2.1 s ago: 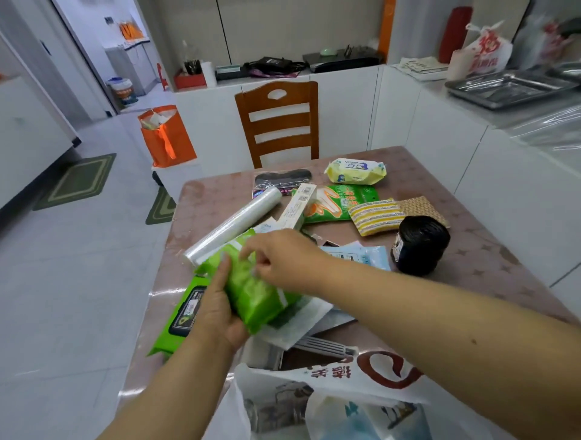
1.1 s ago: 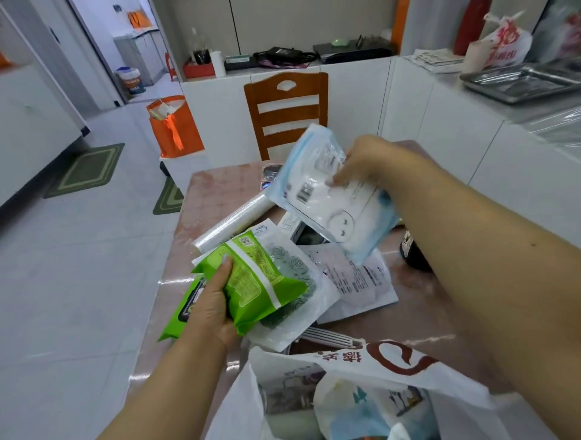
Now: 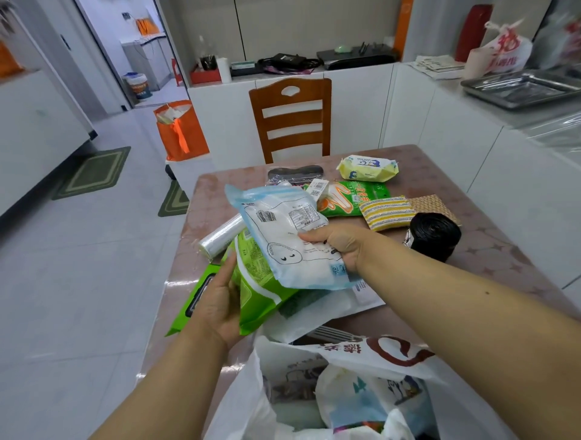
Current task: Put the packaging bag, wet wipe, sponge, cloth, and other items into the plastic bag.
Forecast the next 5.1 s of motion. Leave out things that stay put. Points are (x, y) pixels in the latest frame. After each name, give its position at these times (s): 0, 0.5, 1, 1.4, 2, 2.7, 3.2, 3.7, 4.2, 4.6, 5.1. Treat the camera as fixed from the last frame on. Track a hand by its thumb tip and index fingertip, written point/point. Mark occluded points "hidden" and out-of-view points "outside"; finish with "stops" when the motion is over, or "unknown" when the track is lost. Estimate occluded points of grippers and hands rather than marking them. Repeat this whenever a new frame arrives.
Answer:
green wet wipe pack with white seam: (254, 281) (241, 260) (285, 243) (317, 234) (419, 246) outside (318, 433) (372, 365) stops
white packet with dark green print: (304, 310) (314, 295) (270, 306) (267, 287) (325, 281) hidden hidden hidden hidden hidden hidden
light blue packet: (289, 238) (310, 222) (318, 208) (324, 187) (379, 306) (246, 403) outside (306, 372) stops
white plastic shopping bag: (350, 390) (350, 390) (350, 390) (350, 390) outside outside outside outside (331, 370) stops
white pouch with printed label: (363, 295) (363, 295) (363, 295) (363, 295) (363, 295) (363, 295) (363, 295) (363, 295) (347, 281) (348, 272) (268, 218)
black eye mask in clear wrapper: (312, 238) (312, 238) (312, 238) (312, 238) (312, 238) (312, 238) (312, 238) (312, 238) (312, 238) (316, 248) (322, 260)
left hand: (240, 246)/(273, 249) (227, 248)/(240, 250) (268, 215)/(279, 228) (284, 201)/(280, 229) (275, 418)/(276, 326) (174, 349)/(171, 280) (199, 357)/(227, 284) (197, 268)/(221, 291) (277, 227)/(279, 241) (280, 232)/(283, 236) (250, 221)/(249, 201)
right hand: (298, 241)/(292, 242) (317, 223)/(315, 218) (316, 205)/(307, 217) (311, 214)/(311, 215) (435, 223)/(392, 203) outside/(308, 357) (248, 391)/(278, 374) (335, 244)/(353, 269) (333, 269)/(331, 239) (333, 249)/(331, 242) (327, 240)/(342, 230)

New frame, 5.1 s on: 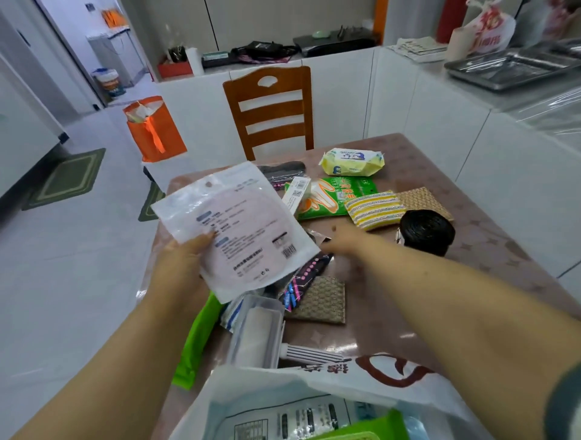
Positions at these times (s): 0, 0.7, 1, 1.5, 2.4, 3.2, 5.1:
white pouch with printed label: (238, 231) (211, 251) (208, 261) (261, 250) (226, 215) (217, 255) (309, 257)
black eye mask in clear wrapper: (307, 268) (314, 217) (235, 250) (213, 250) (195, 251) (181, 283) (289, 261)
brown woven sponge: (320, 299) (320, 299) (320, 299) (330, 317) (162, 241) (153, 269) (254, 292)
blue striped sponge: (232, 313) (232, 313) (232, 313) (232, 313) (232, 313) (253, 248) (253, 247)
yellow striped sponge: (375, 210) (375, 210) (375, 210) (375, 210) (375, 210) (375, 210) (347, 180)
left hand: (218, 235)/(216, 213) (179, 245)/(195, 233) (203, 223)/(236, 225) (199, 266)/(200, 255) (168, 236)/(175, 231) (159, 264)/(159, 264) (250, 243)/(253, 242)
right hand: (310, 246)/(327, 233) (321, 178)/(315, 189) (224, 199)/(218, 256) (313, 305)/(336, 283) (258, 199)/(260, 212) (267, 230)/(277, 216) (336, 199)/(344, 198)

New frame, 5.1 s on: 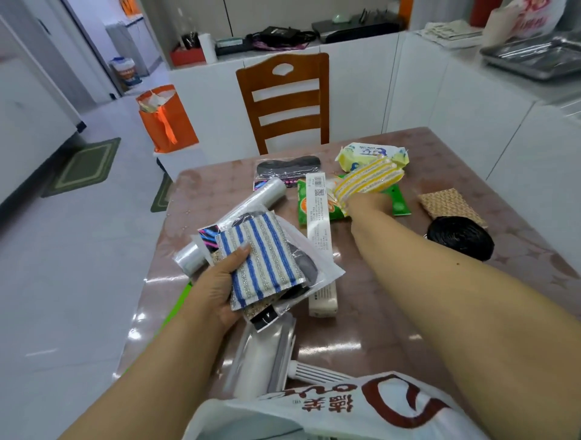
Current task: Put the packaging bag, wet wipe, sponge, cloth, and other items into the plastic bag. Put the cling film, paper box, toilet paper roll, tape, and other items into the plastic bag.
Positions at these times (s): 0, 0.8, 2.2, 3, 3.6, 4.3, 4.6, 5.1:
white plastic shopping bag: (340, 413) (340, 413) outside outside (340, 363) stops
white pouch with printed label: (322, 268) (325, 261) outside outside (242, 397) stops
black eye mask in clear wrapper: (300, 270) (303, 263) (316, 361) (308, 427) (272, 419) stops
brown woven sponge: (259, 308) (236, 323) outside outside outside hidden hidden hidden
blue striped sponge: (259, 259) (218, 306) outside hidden outside hidden hidden hidden
yellow striped sponge: (368, 180) (249, 241) outside outside outside stops
tan woven sponge: (451, 206) (451, 206) (451, 206) (451, 206) (451, 206) (451, 206) (437, 202) (327, 193)
left hand: (257, 249)/(261, 248) (228, 242)/(240, 233) unknown
right hand: (354, 200)/(363, 198) (259, 204)/(300, 198) outside unknown

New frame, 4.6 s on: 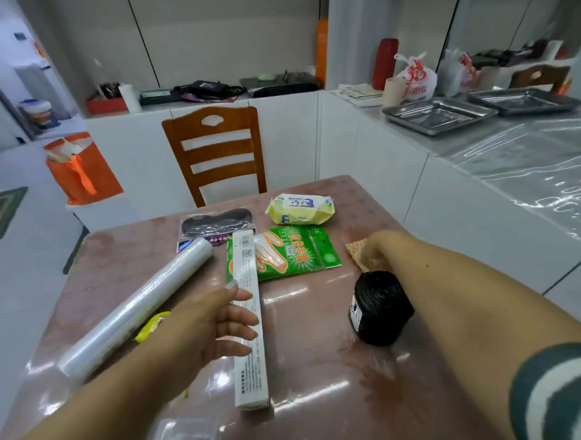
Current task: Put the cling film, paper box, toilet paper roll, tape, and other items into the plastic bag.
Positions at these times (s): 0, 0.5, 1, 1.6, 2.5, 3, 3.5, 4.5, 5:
tan woven sponge: (361, 253) (246, 263) (183, 299) (189, 297) hidden hidden hidden hidden hidden
black eye mask in clear wrapper: (216, 225) (216, 225) (216, 225) (215, 214) (62, 299) (110, 289) (201, 308) (213, 346) hidden
green wet wipe pack with black lid: outside outside outside outside outside outside outside (191, 271) outside
left hand: (239, 284)/(252, 298) (220, 272)/(231, 281) (181, 282)/(190, 280) (190, 283)/(200, 283) (60, 321)/(57, 318) (71, 327)/(77, 297) outside/(68, 428) (105, 291)/(117, 305) unknown
right hand: (361, 255)/(374, 249) (244, 238)/(248, 246) (244, 191)/(243, 214) (230, 200)/(236, 221) (151, 267)/(145, 286) (107, 300)/(122, 299) (192, 313)/(199, 316) (174, 263)/(172, 264) unknown

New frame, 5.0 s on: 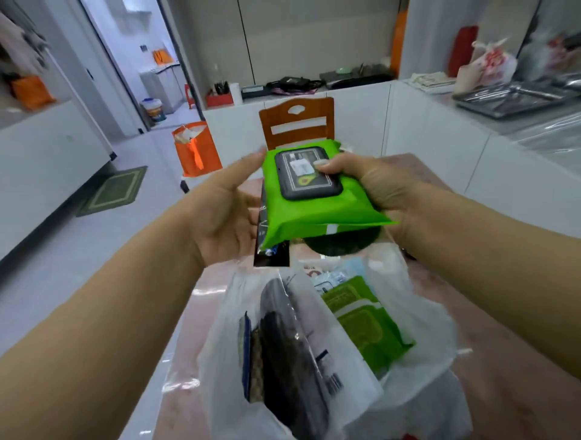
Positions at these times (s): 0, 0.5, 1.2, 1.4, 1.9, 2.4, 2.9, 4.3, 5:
white plastic shopping bag: (331, 354) (331, 354) (336, 376) (344, 378) (331, 369) (344, 325) (355, 352) (359, 318) (359, 318)
black eye mask in clear wrapper: (336, 243) (328, 286) (381, 323) (390, 348) (395, 287) stops
green wet wipe pack with black lid: (310, 192) (307, 223) (373, 273) (396, 299) (456, 322) stops
lint roller with clear cover: hidden hidden hidden hidden hidden hidden hidden (291, 260) (304, 182)
left hand: (272, 157)/(296, 201) (312, 211)/(319, 214) (397, 261)/(380, 273) (396, 251)/(365, 260) (232, 278)/(235, 249) (200, 132)/(210, 87) (217, 132)/(252, 142) (303, 262)/(288, 265) (295, 144)/(282, 177)
right hand: (309, 174)/(294, 181) (369, 192)/(358, 246) (559, 77)/(417, 174) (556, 94)/(425, 185) (512, 92)/(411, 179) outside/(490, 52) outside/(478, 116) (296, 214)/(304, 241) (330, 181)/(331, 188)

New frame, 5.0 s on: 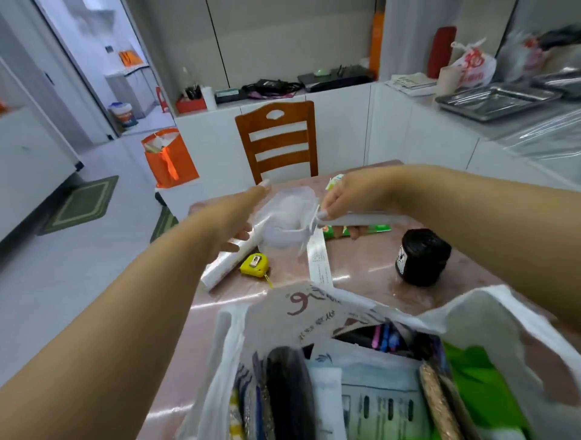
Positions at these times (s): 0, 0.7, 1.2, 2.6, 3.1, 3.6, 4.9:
white plastic shopping bag: (363, 367) (358, 405) (350, 424) (364, 354) stops
lint roller with clear cover: (289, 218) (300, 354) (301, 425) (292, 422) hidden hidden hidden
cling film roll: (229, 256) (229, 256) (229, 256) (229, 256) (249, 237) (241, 234) (291, 252)
long white paper box: (319, 259) (319, 259) (319, 259) (319, 259) (317, 258) (322, 239) (331, 272)
left hand: (275, 175)/(262, 211) (228, 308)/(242, 278) (211, 337)/(238, 304) (229, 215)/(222, 231) (239, 263)/(216, 257) (234, 264)/(218, 268) (305, 266)/(287, 281)
right hand: (320, 214)/(322, 223) (344, 328)/(358, 336) (339, 415)/(345, 386) (321, 206)/(345, 209) (299, 256)/(317, 252) (309, 237)/(314, 236) (326, 265)/(335, 268)

